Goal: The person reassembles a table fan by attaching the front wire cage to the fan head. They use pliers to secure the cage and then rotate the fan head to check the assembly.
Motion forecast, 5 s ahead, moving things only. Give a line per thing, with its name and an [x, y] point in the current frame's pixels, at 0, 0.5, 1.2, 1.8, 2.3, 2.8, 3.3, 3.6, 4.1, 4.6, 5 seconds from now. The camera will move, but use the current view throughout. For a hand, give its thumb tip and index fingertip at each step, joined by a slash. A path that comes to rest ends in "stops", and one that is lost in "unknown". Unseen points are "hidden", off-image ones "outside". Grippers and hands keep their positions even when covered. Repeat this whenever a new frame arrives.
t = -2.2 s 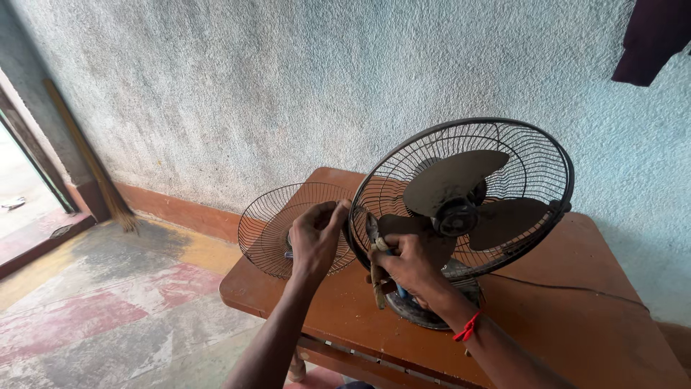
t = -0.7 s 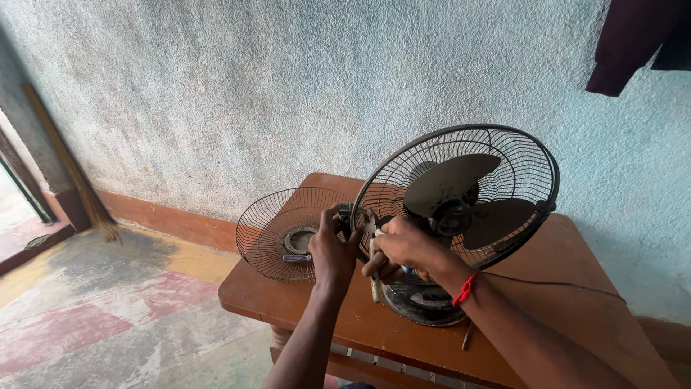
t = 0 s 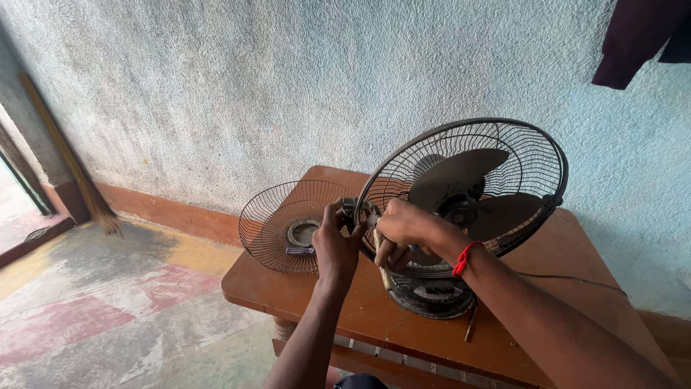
left hand: [363, 224]/[342, 201] [361, 214]/[344, 200] [368, 201]/[345, 209] [343, 197]/[342, 207] [340, 201]/[341, 214] [341, 196]/[343, 209] [329, 199]/[340, 206] [335, 201]/[346, 208] stops
right hand: [386, 235]/[383, 254] [385, 240]/[391, 253] [356, 238]/[357, 249] [356, 238]/[370, 242] [356, 241]/[369, 240] [359, 248]/[360, 251] [356, 259]/[360, 261] [359, 261]/[364, 258] [360, 261]/[362, 256] [363, 260]/[357, 250] [362, 261]/[357, 248]

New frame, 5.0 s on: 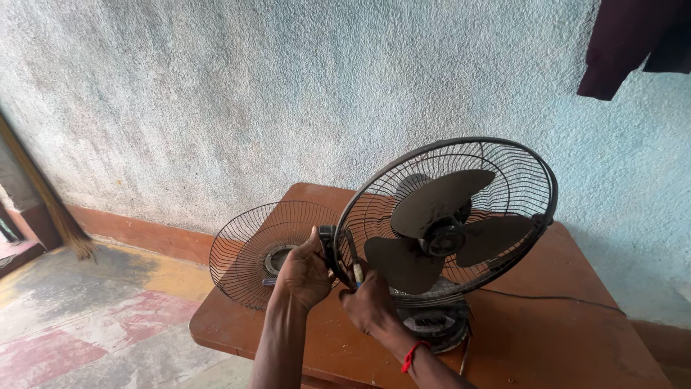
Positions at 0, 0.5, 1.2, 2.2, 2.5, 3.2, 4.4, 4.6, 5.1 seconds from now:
pliers with worn cream and blue handles: [357, 268] [366, 265] [372, 259] [367, 257] [366, 259] [364, 250] [363, 247] [370, 255] [435, 334]
left hand: [313, 227]/[323, 237] [312, 227]/[317, 238] [310, 226]/[334, 240] [317, 217]/[342, 235] [320, 219]/[335, 232] [321, 214]/[325, 222] [318, 215]/[331, 220] [318, 217]/[329, 222] [315, 217]/[328, 243]
right hand: [347, 295]/[340, 280] [361, 277]/[368, 277] [387, 272]/[379, 250] [356, 269]/[373, 281] [375, 287]/[382, 280] [379, 265]/[382, 258] [387, 262]/[389, 231] [385, 270]/[390, 255] [444, 351]/[442, 332]

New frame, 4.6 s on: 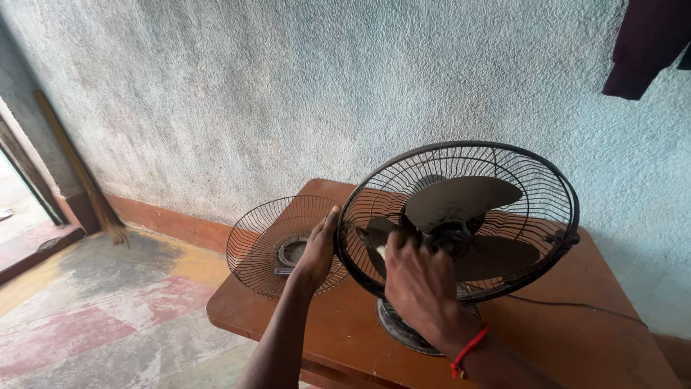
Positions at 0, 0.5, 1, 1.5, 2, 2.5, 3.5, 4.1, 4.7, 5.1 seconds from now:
pliers with worn cream and blue handles: [381, 250] [444, 333] [504, 344] [549, 322] [565, 311] [559, 276] [551, 272] [560, 268] [576, 269] [573, 266]
left hand: [333, 209]/[344, 215] [330, 209]/[342, 236] [327, 210]/[333, 226] [321, 193]/[324, 211] [422, 123]/[423, 125] [485, 145]/[454, 148] [484, 151]/[455, 147] [470, 200]/[457, 142] [457, 198]/[451, 145] [469, 189]/[459, 132]
right hand: [395, 265]/[402, 251] [453, 351]/[452, 332] [509, 361]/[514, 339] [546, 323]/[546, 331] [570, 321]/[557, 317] [566, 285]/[561, 292] [542, 280]/[537, 285] [551, 283]/[549, 287] [560, 266]/[574, 282] [554, 253]/[569, 275]

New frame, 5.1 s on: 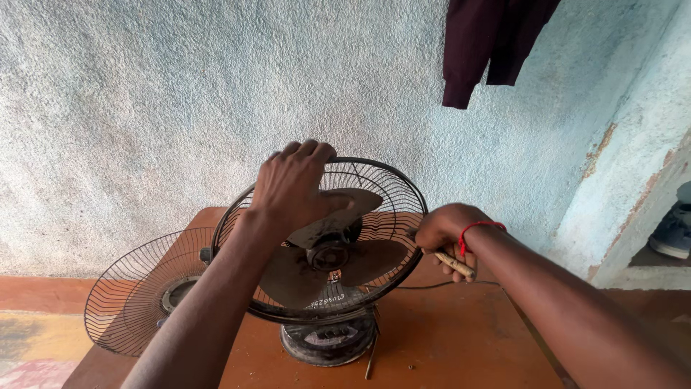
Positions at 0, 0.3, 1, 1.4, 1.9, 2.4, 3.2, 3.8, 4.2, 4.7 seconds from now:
pliers with worn cream and blue handles: [442, 254] [434, 276] [414, 257] [414, 261] [415, 258] [408, 256] [401, 262] [401, 263] [407, 260] [418, 260]
left hand: [346, 204]/[327, 153] [411, 251]/[402, 230] [415, 299]/[412, 278] [437, 288]/[429, 286] [438, 272]/[424, 271] [420, 278]/[414, 275] [411, 282]/[399, 257] [408, 285]/[403, 277] [418, 280]/[414, 280] [431, 254]/[417, 262]
right hand: [427, 246]/[440, 262] [425, 269]/[428, 276] [409, 262]/[414, 281] [406, 270]/[428, 288] [408, 243]/[426, 229] [424, 231]/[425, 228] [426, 221]/[426, 234] [424, 228]/[425, 230] [429, 231]/[432, 235] [429, 232]/[432, 238]

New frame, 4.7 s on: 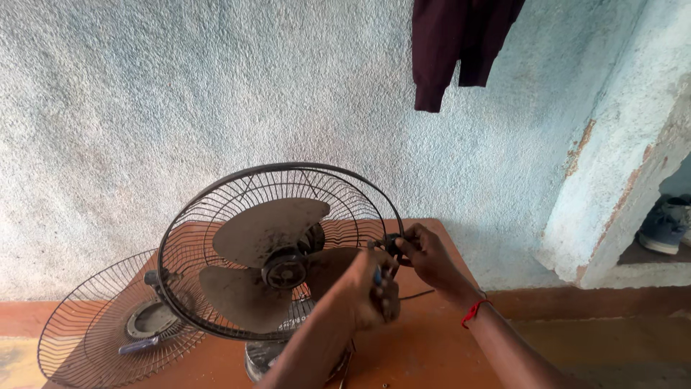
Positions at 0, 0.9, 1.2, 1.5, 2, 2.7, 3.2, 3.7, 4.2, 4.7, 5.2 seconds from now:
pliers with worn cream and blue handles: [379, 272] [380, 300] [402, 306] [419, 317] [427, 318] [412, 281] [408, 311] [399, 314] [349, 336] [368, 302] [338, 201]
left hand: [393, 265]/[376, 274] [406, 326]/[389, 322] [427, 357]/[406, 323] [395, 360]/[380, 331] [305, 335]/[302, 325] [189, 272]/[143, 240] [214, 237]/[182, 202] [255, 249]/[237, 241] [257, 256]/[245, 246] [272, 261]/[253, 245] [276, 286]/[256, 232]
right hand: [397, 240]/[401, 245] [404, 269]/[406, 284] [398, 312]/[390, 324] [413, 319]/[413, 336] [423, 331]/[436, 335] [404, 264]/[396, 271] [386, 301]/[387, 304] [388, 319]/[384, 310] [335, 332]/[333, 325] [351, 312]/[358, 317] [321, 202]/[336, 194]

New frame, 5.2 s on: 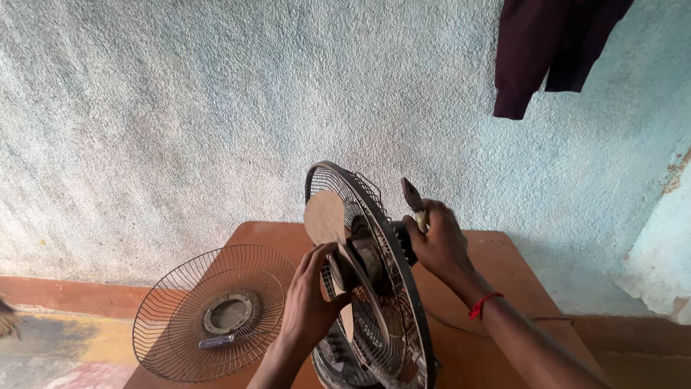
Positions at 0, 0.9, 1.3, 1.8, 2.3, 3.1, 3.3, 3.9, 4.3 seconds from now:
pliers with worn cream and blue handles: [419, 213] [406, 215] [410, 216] [416, 224] [418, 224] [418, 225] [419, 224] [419, 228] [441, 237]
left hand: [353, 296]/[334, 240] [324, 266]/[321, 264] [330, 259]/[331, 261] [337, 270]/[320, 250] [344, 293]/[326, 242] [323, 262]/[318, 250] [344, 266]/[327, 240] [316, 263]/[340, 290] [327, 280]/[327, 249]
right hand: [402, 213]/[416, 205] [391, 215]/[405, 232] [385, 225]/[404, 234] [391, 225]/[408, 243] [394, 226]/[408, 243] [392, 224]/[410, 242] [394, 224]/[410, 243] [396, 228]/[412, 246] [419, 238]/[437, 259]

